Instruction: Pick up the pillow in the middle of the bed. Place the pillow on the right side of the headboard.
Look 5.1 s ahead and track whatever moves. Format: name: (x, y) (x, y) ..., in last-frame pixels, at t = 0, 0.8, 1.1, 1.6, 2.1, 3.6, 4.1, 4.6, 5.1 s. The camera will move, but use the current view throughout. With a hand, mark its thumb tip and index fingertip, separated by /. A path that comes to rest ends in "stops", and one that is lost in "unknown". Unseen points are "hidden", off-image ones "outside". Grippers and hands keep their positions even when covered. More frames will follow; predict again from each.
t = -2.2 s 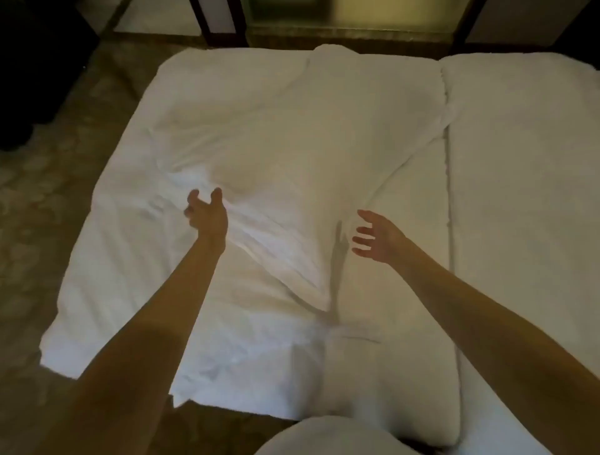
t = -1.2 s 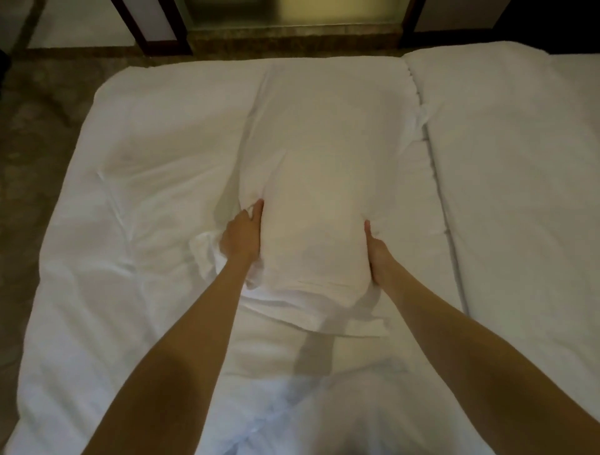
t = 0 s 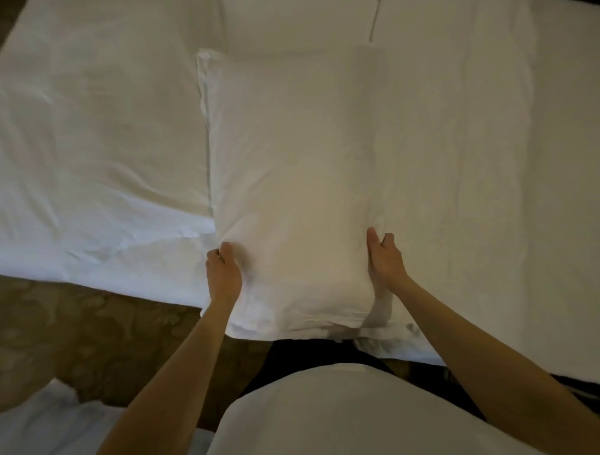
white pillow: (293, 192) (298, 202) (310, 218) (442, 226) outside outside outside outside outside
left hand: (222, 244)/(224, 253) (232, 157)/(241, 178) (237, 159)/(240, 174) (407, 163)/(399, 167) outside outside outside outside outside
right hand: (370, 228)/(374, 242) (353, 154)/(348, 173) (392, 168)/(380, 190) outside outside outside outside outside outside

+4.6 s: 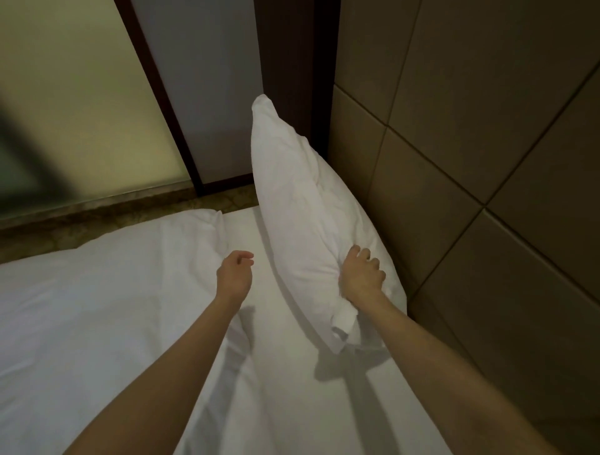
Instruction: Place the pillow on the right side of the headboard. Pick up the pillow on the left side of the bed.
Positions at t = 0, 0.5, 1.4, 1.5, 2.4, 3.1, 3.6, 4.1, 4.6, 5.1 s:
white pillow: (314, 230) (334, 225) (342, 234) stops
left hand: (240, 260)/(252, 256) (217, 257)/(231, 255) (257, 287)/(274, 282) (252, 297)/(273, 291) outside unknown
right hand: (347, 283)/(358, 253) (391, 206)/(397, 204) (406, 275)/(398, 264) (410, 281)/(400, 276) outside unknown

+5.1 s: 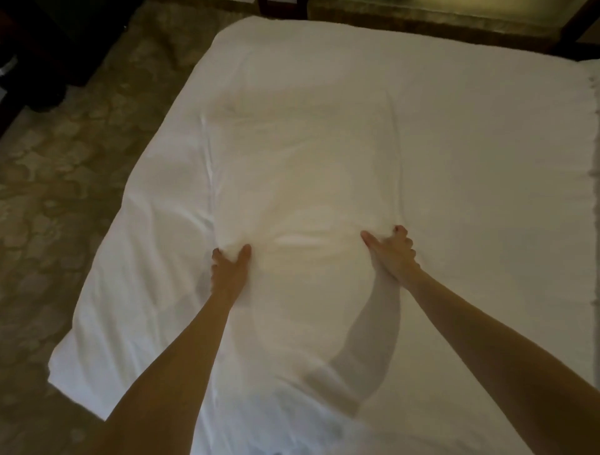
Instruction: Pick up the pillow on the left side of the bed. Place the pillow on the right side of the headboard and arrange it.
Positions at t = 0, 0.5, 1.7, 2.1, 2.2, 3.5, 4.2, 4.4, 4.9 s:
white pillow: (305, 244) (308, 255) outside outside outside hidden outside outside outside
left hand: (247, 245)/(219, 251) (255, 251)/(254, 260) outside outside outside outside outside outside outside
right hand: (363, 232)/(396, 231) (364, 231)/(386, 241) outside outside unknown

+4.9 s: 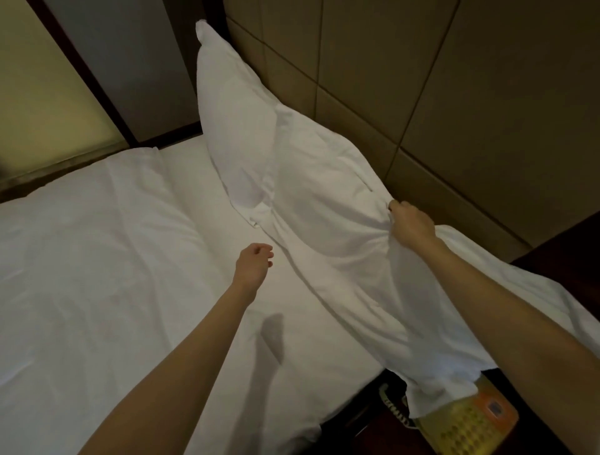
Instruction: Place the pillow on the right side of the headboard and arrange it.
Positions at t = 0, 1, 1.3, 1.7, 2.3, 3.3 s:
white pillow: (375, 258) (364, 251) (364, 251) (352, 239) (362, 240) (367, 254)
left hand: (264, 251)/(272, 249) (195, 234)/(211, 233) (231, 181)/(240, 175) (310, 153)/(300, 129) (312, 125)/(311, 130) (287, 158)/(288, 153)
right hand: (395, 217)/(392, 211) (333, 202)/(327, 201) (333, 179)/(340, 159) (336, 186)/(359, 159) (367, 146)/(375, 160) (395, 170)/(401, 171)

